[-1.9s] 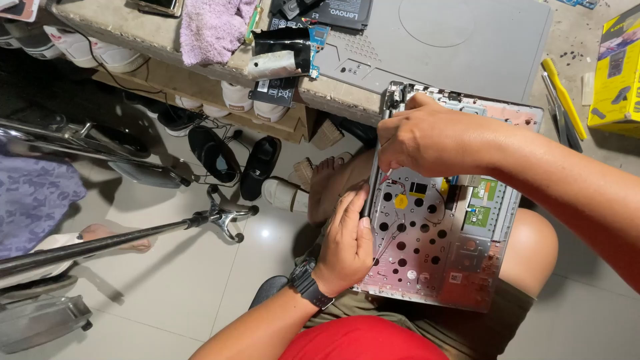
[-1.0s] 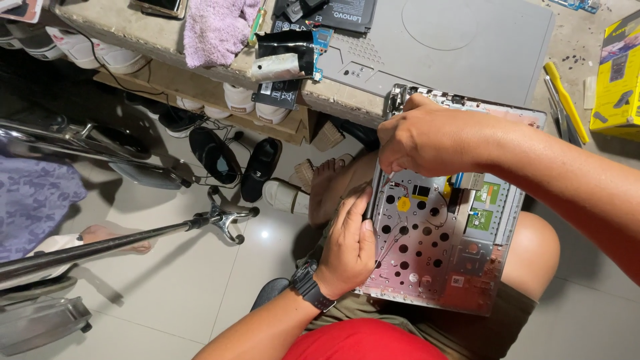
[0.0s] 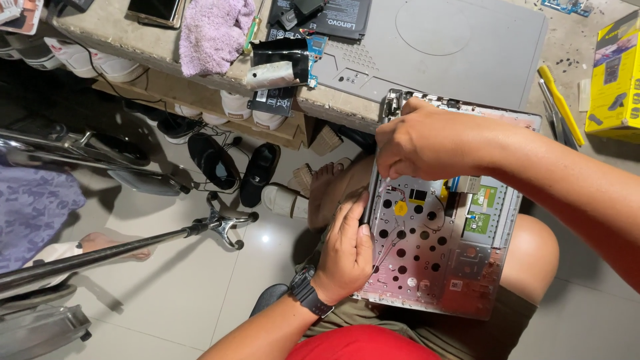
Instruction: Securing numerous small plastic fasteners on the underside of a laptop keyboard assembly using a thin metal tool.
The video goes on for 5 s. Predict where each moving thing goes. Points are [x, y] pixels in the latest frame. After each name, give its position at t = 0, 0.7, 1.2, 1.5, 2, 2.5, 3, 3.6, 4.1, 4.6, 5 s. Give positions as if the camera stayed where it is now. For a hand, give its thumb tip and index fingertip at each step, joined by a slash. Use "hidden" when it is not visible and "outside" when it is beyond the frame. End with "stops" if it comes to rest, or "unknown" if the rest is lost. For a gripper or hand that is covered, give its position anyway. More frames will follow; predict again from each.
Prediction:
opened laptop keyboard assembly: [445, 203] [443, 208] [446, 217] [446, 217] [446, 217] [450, 212] stops
thin metal blade tool: [387, 182] [413, 225] [405, 245] [415, 238] [416, 238] [400, 221] [394, 218] stops
left hand: [363, 227]/[365, 196] [358, 224]/[363, 193] [382, 232]/[381, 233] [361, 216]/[360, 224] [343, 205]/[341, 190] [395, 249]/[363, 194] [388, 241]/[362, 194] [387, 237]/[364, 194] [389, 219]/[368, 187] [386, 217]/[372, 194] [387, 217]/[373, 196]
right hand: [388, 179]/[397, 183] [416, 236]/[412, 224] [409, 254]/[402, 241] [422, 250]/[419, 235] [426, 252]/[418, 236] [420, 231]/[404, 221] [414, 229]/[398, 220] [409, 230]/[395, 219] [405, 230]/[393, 220] stops

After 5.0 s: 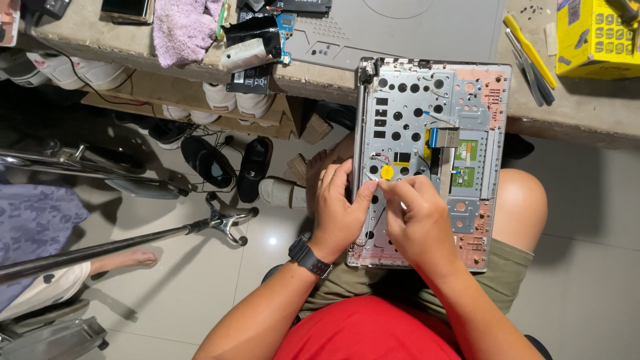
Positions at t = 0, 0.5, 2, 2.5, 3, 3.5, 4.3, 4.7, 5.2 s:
thin metal blade tool: [380, 182] [380, 184] [386, 190] [376, 186] [373, 183] [378, 185] [381, 198] [385, 181] [384, 166]
left hand: [373, 182]/[357, 164] [372, 182]/[357, 163] [355, 178]/[353, 161] [344, 181]/[351, 158] [346, 181]/[353, 160] stops
right hand: [392, 191]/[380, 188] [395, 193]/[379, 188] [394, 197]/[383, 181] [384, 203]/[373, 184] [388, 200]/[373, 186] [392, 195]/[377, 186] [381, 199]/[371, 185] [408, 193]/[388, 181] [412, 169]/[392, 169]

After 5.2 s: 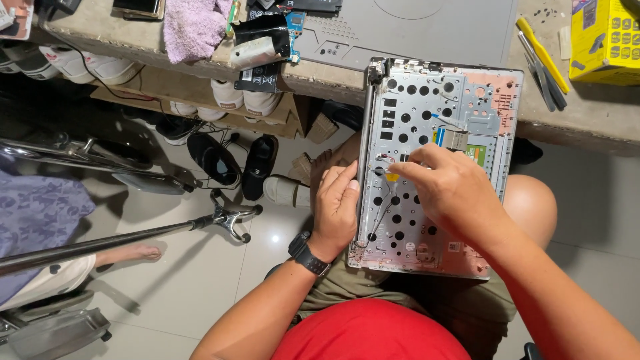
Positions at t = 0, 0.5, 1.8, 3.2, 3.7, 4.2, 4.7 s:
thin metal blade tool: [390, 168] [386, 167] [384, 171] [381, 174] [383, 177] [399, 181] [393, 180]
left hand: [354, 182]/[359, 160] [354, 182]/[359, 160] [356, 182]/[361, 160] [356, 183]/[361, 161] [355, 183]/[361, 162] [349, 178]/[352, 154] [374, 191]/[357, 158]
right hand: [419, 172]/[398, 171] [416, 166]/[397, 169] [405, 169]/[390, 176] [404, 178]/[390, 183] [408, 178]/[397, 186] [411, 188]/[398, 180] [419, 186]/[398, 180]

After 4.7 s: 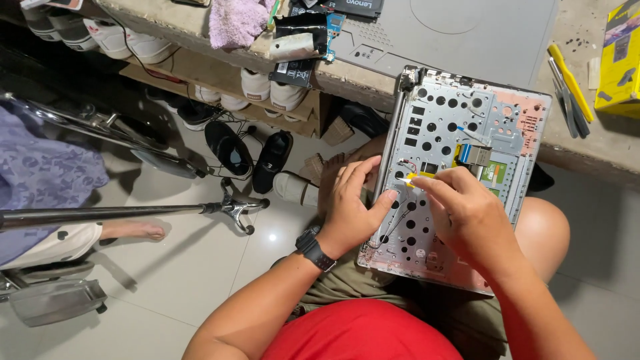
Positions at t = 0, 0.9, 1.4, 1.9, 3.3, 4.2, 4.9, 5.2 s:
thin metal blade tool: [412, 184] [402, 181] [400, 187] [392, 199] [394, 193] [393, 199] [393, 201] [402, 197]
left hand: [392, 193]/[379, 159] [386, 190]/[379, 159] [392, 185]/[378, 155] [388, 184]/[380, 156] [387, 185]/[381, 154] [388, 185]/[380, 154] [389, 187]/[382, 155] [382, 182]/[382, 155]
right hand: [437, 193]/[417, 184] [425, 196]/[406, 181] [412, 208]/[398, 190] [394, 209]/[394, 189] [392, 207]/[390, 197] [396, 207]/[391, 197] [396, 207]/[393, 198] [402, 211]/[403, 191]

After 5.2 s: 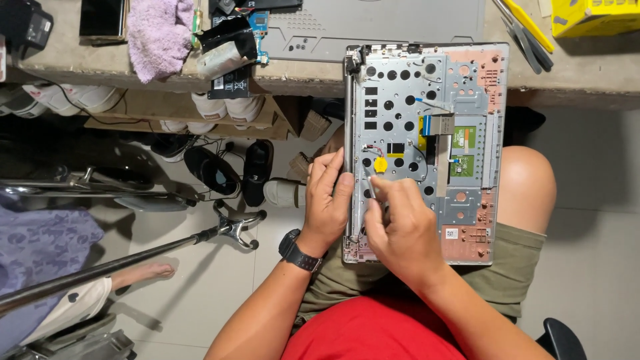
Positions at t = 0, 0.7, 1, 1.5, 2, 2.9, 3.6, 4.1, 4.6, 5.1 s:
thin metal blade tool: [372, 186] [383, 194] [404, 185] [410, 188] [396, 184] [380, 191] [370, 186] [371, 188] [372, 189] [374, 194]
left hand: [349, 174]/[344, 146] [366, 194]/[357, 162] [333, 175]/[338, 165] [368, 194]/[360, 172] [323, 174]/[328, 195] [364, 190]/[341, 160] [361, 185]/[344, 167] [365, 184]/[344, 168] [365, 186]/[345, 169] [354, 193]/[344, 167]
right hand: [375, 200]/[371, 179] [409, 202]/[391, 192] [423, 196]/[409, 184] [423, 199]/[413, 187] [411, 189]/[393, 179] [398, 201]/[375, 185] [393, 207]/[373, 190] [392, 204]/[373, 195] [392, 202]/[376, 198] [394, 208]/[373, 192]

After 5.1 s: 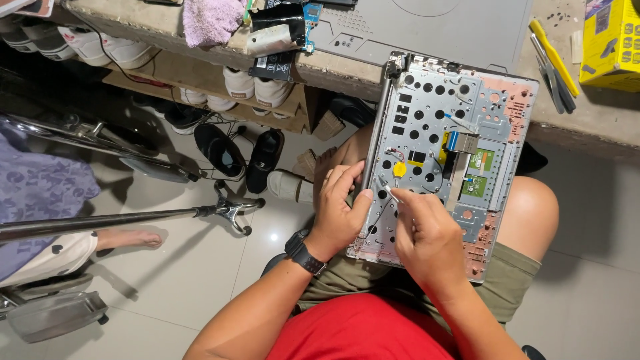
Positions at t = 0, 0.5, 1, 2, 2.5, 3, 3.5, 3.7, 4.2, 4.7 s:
left hand: [372, 190]/[366, 164] [363, 187]/[367, 162] [364, 186]/[368, 162] [365, 186]/[367, 162] [365, 186]/[367, 162] [365, 186]/[368, 162] [375, 188]/[367, 162] [376, 187]/[367, 164] [386, 183]/[368, 173] [387, 185]/[368, 174]
right hand: [408, 211]/[392, 192] [409, 205]/[393, 192] [406, 204]/[390, 195] [408, 204]/[395, 194] [410, 205]/[395, 195] [411, 199]/[400, 183] [419, 202]/[395, 188] [419, 202]/[396, 189] [413, 204]/[393, 192] [416, 198]/[398, 195]

